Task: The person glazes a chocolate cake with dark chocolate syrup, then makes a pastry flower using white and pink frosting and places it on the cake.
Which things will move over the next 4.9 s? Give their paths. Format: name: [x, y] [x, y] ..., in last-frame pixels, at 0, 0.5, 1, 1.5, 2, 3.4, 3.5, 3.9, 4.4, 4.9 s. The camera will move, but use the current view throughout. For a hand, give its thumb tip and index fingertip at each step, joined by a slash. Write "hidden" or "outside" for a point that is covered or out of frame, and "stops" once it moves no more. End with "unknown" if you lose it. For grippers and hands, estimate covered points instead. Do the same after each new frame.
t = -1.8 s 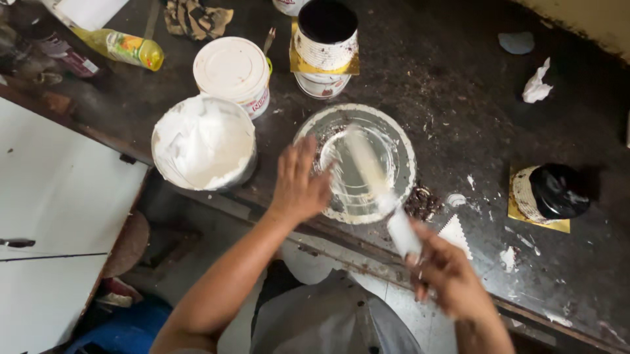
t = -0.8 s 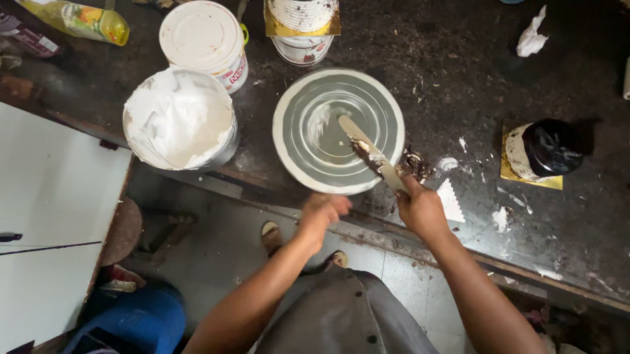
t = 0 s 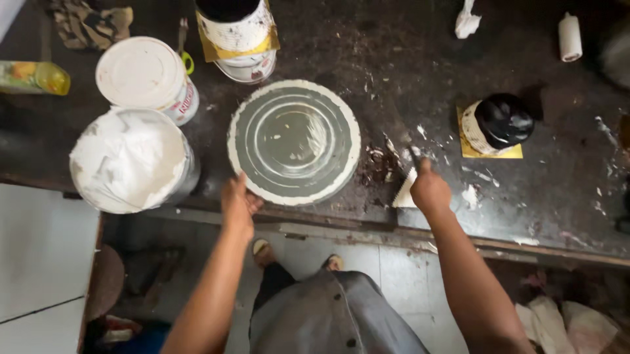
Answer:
long metal palette knife: [407, 140] [352, 122] [323, 163] [361, 130] [298, 172] outside outside [580, 217] [506, 167] [229, 207]
round grey cake turntable: [294, 143] [302, 130] [294, 133] stops
navy cloth with white stripes: hidden hidden hidden outside hidden [621, 190] [617, 188] [615, 169] hidden hidden
left hand: [240, 173]/[243, 175] [251, 144]/[267, 146] [318, 224]/[321, 217] [344, 197]/[343, 195] [253, 233]/[248, 236] [580, 201]/[582, 194] [583, 201]/[580, 198] [554, 223]/[547, 222] [482, 233]/[473, 238] [214, 287]/[203, 269]
right hand: [423, 174]/[424, 159] [380, 148]/[384, 143] [360, 188]/[359, 179] [355, 176]/[351, 175] [384, 134]/[386, 138] [612, 190]/[608, 191] [624, 183]/[621, 186] outside [503, 196]/[488, 177] [285, 221]/[266, 206]

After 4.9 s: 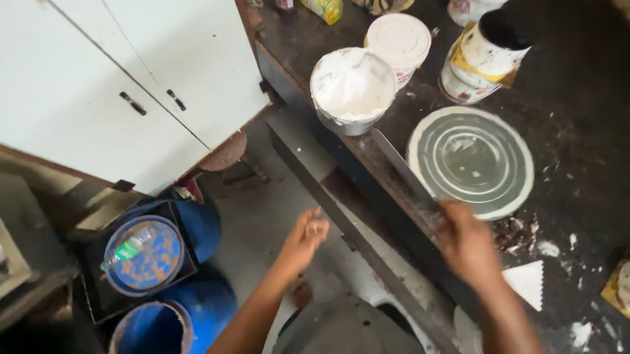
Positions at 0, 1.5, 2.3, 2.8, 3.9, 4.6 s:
long metal palette knife: [408, 177] [325, 68] [364, 72] [321, 84] [309, 107] [315, 90]
metal bowl of white cream: [352, 88] [309, 19] [311, 23] [308, 21] [305, 23] [303, 23]
left hand: [325, 224]/[321, 206] [316, 16]/[323, 12] [325, 18]/[332, 17] [321, 15]/[327, 13] stops
right hand: [444, 222]/[439, 199] [324, 71]/[326, 67] [355, 92]/[359, 81] [336, 107]/[334, 95] [315, 114]/[318, 102] [328, 102]/[328, 90]

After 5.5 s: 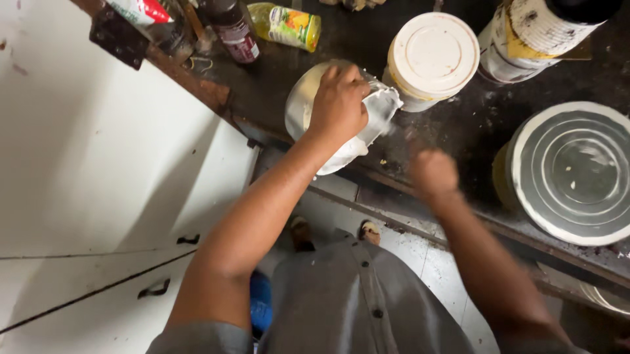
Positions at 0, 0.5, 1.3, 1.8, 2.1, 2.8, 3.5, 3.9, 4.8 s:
long metal palette knife: [392, 129] [363, 151] [392, 130] [379, 163] [381, 89] [372, 122] stops
metal bowl of white cream: [342, 117] [342, 117] [341, 114] [343, 104] [358, 107] [353, 93] stops
tan and black patterned rag: [354, 5] [354, 5] [354, 5] [354, 5] [354, 5] outside outside outside outside
left hand: [359, 102]/[363, 98] [353, 99]/[359, 95] [354, 101]/[358, 99] [300, 85]/[299, 85] [310, 116]/[311, 115] [336, 1]/outside outside outside outside
right hand: [410, 158]/[410, 148] [405, 170]/[398, 159] [412, 167]/[408, 161] [402, 198]/[397, 174] [400, 136]/[407, 102] [478, 128]/[501, 101] outside outside outside

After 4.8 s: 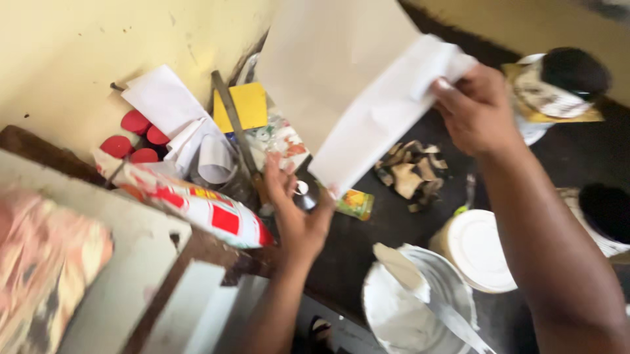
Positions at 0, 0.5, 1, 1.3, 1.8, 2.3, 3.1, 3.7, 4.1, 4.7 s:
white parchment paper sheet: [364, 93] outside outside outside outside outside hidden hidden outside hidden
left hand: [328, 190]/[280, 159] outside/[533, 328] outside outside outside outside unknown
right hand: [432, 78]/[422, 68] outside outside outside outside outside unknown

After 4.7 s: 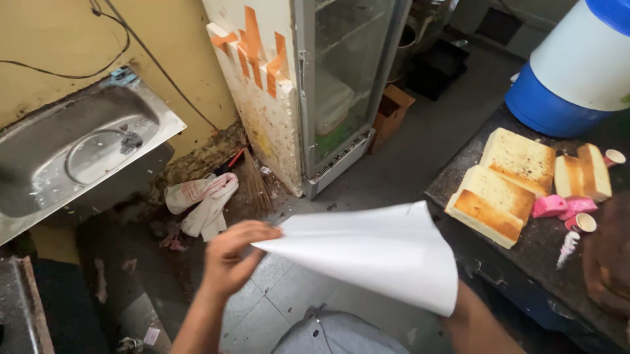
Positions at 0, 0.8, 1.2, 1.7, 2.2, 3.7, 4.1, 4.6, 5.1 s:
white parchment paper sheet: [374, 253] [293, 242] [292, 251] [261, 232] outside outside outside outside outside
left hand: [271, 247]/[277, 236] [300, 282]/[288, 252] [305, 264]/[266, 222] [272, 258]/[251, 223] outside outside outside outside outside
right hand: [404, 255]/[407, 226] [342, 280]/[333, 245] [299, 286]/[289, 251] [256, 260]/[243, 230] outside unknown

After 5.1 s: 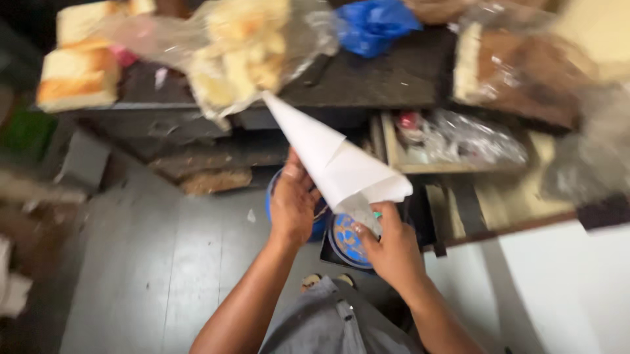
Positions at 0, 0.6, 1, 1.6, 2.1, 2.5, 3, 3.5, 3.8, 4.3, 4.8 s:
long metal palette knife: [362, 214] [244, 158] [244, 132] [38, 242] outside outside outside outside outside outside hidden
white parchment paper sheet: [337, 162] [153, 112] [63, 176] [161, 253] [154, 299] outside outside outside outside outside outside
left hand: [302, 171]/[312, 149] [186, 139]/[188, 131] [74, 180]/[79, 180] [164, 256]/[163, 253] [175, 294]/[168, 276] [301, 324]/outside outside outside outside outside outside
right hand: [359, 227]/[374, 208] [291, 191]/[292, 167] [304, 149]/[296, 130] [71, 229]/[68, 229] [239, 310]/outside [314, 312]/outside outside outside outside outside outside

